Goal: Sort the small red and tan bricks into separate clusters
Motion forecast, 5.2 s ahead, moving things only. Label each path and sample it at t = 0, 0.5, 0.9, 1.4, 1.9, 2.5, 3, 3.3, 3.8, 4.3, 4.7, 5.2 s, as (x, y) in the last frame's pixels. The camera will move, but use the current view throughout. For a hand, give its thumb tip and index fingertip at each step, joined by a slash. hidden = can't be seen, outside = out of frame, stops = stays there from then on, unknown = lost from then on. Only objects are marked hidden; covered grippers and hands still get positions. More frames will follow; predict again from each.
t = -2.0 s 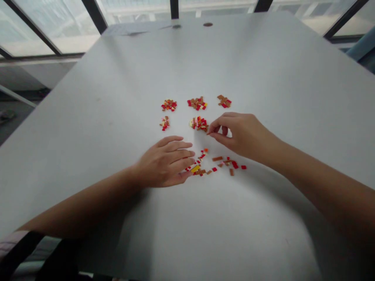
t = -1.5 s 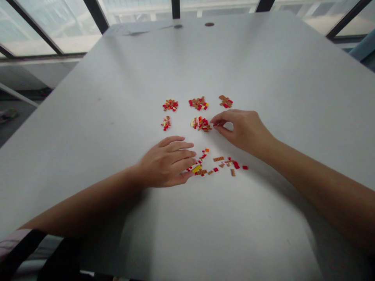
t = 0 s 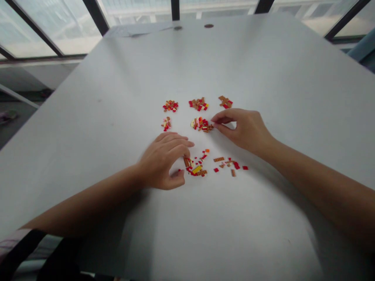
left hand: (180, 168)/(188, 161) (182, 163)/(185, 162) (184, 162)/(186, 160) (188, 167)/(188, 163) (194, 182)/(201, 168) (194, 180)/(198, 154) (197, 186)/(195, 147) (197, 185)/(195, 148) (193, 169)/(193, 154) (195, 171)/(194, 154) (195, 172)/(194, 155) (197, 171)/(196, 152)
right hand: (216, 125)/(211, 124) (221, 123)/(216, 123) (222, 150)/(214, 152) (225, 158)/(218, 157) (219, 171)/(211, 166) (219, 165)/(208, 152) (219, 167)/(206, 151) (226, 161)/(212, 149) (237, 146)/(224, 139) (237, 158)/(230, 152) (244, 161)/(239, 155) (249, 166)/(235, 150)

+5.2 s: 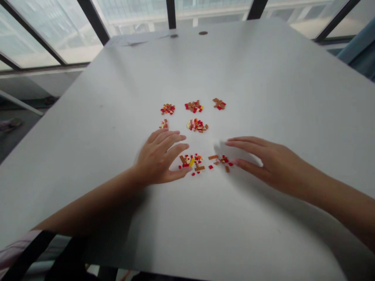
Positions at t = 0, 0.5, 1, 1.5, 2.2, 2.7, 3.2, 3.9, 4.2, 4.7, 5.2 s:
loose heap of red, tan and yellow bricks: (198, 163) (188, 170) (193, 166) (197, 164) stops
small red brick: hidden hidden hidden hidden hidden hidden (196, 152) (211, 121) stops
small red brick: hidden hidden hidden hidden hidden hidden hidden (199, 159) (199, 159) (200, 159) (217, 124)
left hand: (189, 165)/(189, 148) (166, 179)/(172, 161) (154, 189)/(159, 172) (164, 197)/(172, 188) (176, 168)/(181, 161) (174, 165)/(177, 155) (174, 164)/(179, 155) (175, 164)/(181, 156) stops
right hand: (234, 159)/(223, 146) (187, 198)/(183, 165) (177, 195)/(165, 182) (226, 188)/(217, 184) (224, 180)/(223, 181) (200, 155)/(198, 158) (197, 149)/(198, 153) (214, 120)/(215, 124) (220, 116)/(218, 120) (203, 157)/(201, 162) (219, 123)/(218, 124)

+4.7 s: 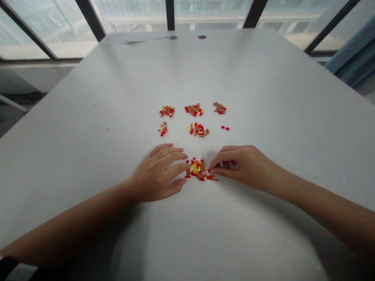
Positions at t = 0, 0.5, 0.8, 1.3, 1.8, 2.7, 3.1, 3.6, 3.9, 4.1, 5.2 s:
small red brick: (210, 171) (224, 130) stops
small red brick: (209, 178) (209, 178) (209, 178) (216, 161) (228, 133) (231, 128) stops
small tan brick: hidden (213, 176) (213, 176) (213, 176) (213, 176) (215, 172) (214, 172) (202, 134) (186, 122) (181, 113) (181, 113)
left hand: (185, 176)/(189, 169) (184, 176)/(188, 168) (184, 176)/(189, 169) (183, 179)/(188, 171) (185, 176)/(190, 168) (186, 173)/(192, 165) (188, 173)/(193, 166) (193, 186)/(199, 179) (201, 196)/(205, 187) (201, 196)/(205, 187) (189, 173)/(196, 162)
right hand: (212, 168)/(210, 173) (227, 130)/(225, 130) (218, 157)/(217, 159) (218, 161)/(216, 161) (230, 130)/(227, 130) (214, 169)/(212, 173) (214, 170)/(212, 173) (204, 133)/(201, 135) (187, 119)/(184, 119) (189, 116)/(184, 115) (215, 172)/(207, 165)

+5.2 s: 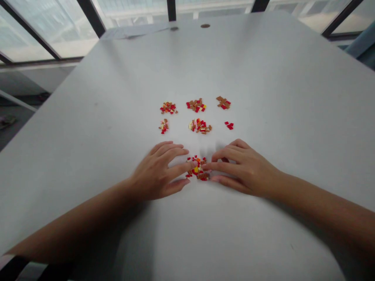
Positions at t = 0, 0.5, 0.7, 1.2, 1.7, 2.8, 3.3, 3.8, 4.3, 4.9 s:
small orange brick: hidden (199, 158) (199, 156) (223, 133) (230, 129) stops
tiny pale yellow piece: hidden hidden hidden hidden hidden (194, 167) (205, 158) (221, 139) (230, 131) (230, 131)
left hand: (186, 177)/(194, 165) (186, 176)/(191, 169) (185, 176)/(191, 169) (184, 179)/(188, 172) (186, 176)/(191, 167) (194, 185)/(193, 159) (192, 188)/(191, 160) (187, 192)/(184, 166) (190, 189)/(188, 163) (191, 188)/(190, 162)
right hand: (213, 177)/(205, 169) (216, 182)/(197, 158) (217, 175)/(200, 156) (236, 135)/(225, 136) (225, 175)/(211, 169) (214, 188)/(195, 166) (221, 170)/(207, 156) (231, 146)/(224, 141) (228, 165)/(216, 161) (226, 169)/(213, 164)

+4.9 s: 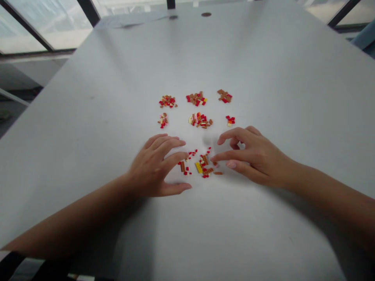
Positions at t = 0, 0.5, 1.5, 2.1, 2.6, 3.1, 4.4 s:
tiny tan piece: hidden hidden hidden (191, 157) (191, 157) (190, 158) (166, 143)
left hand: (190, 184)/(188, 156) (190, 182)/(190, 156) (190, 172)/(186, 157) (180, 159)/(183, 160) (182, 159)/(184, 159) (182, 162)/(188, 160) (160, 138)/(164, 143)
right hand: (227, 163)/(212, 159) (228, 172)/(212, 168) (218, 153)/(207, 144) (210, 172)/(195, 164) (213, 172)/(199, 164) (214, 167)/(203, 163) (216, 166)/(206, 164)

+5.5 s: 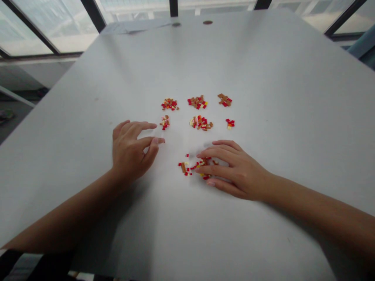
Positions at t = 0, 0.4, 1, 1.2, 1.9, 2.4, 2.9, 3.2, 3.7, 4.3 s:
left hand: (156, 138)/(162, 143) (157, 137)/(163, 139) (167, 170)/(175, 170) (169, 174)/(179, 171) (176, 194)/(191, 171) stops
right hand: (207, 182)/(198, 172) (205, 186)/(193, 174) (218, 154)/(210, 154) (215, 158)/(209, 159) (211, 167)/(204, 166) (210, 168)/(202, 169) (207, 168)/(201, 169) (205, 164)/(203, 165) (206, 161)/(204, 163) (201, 166)/(200, 167)

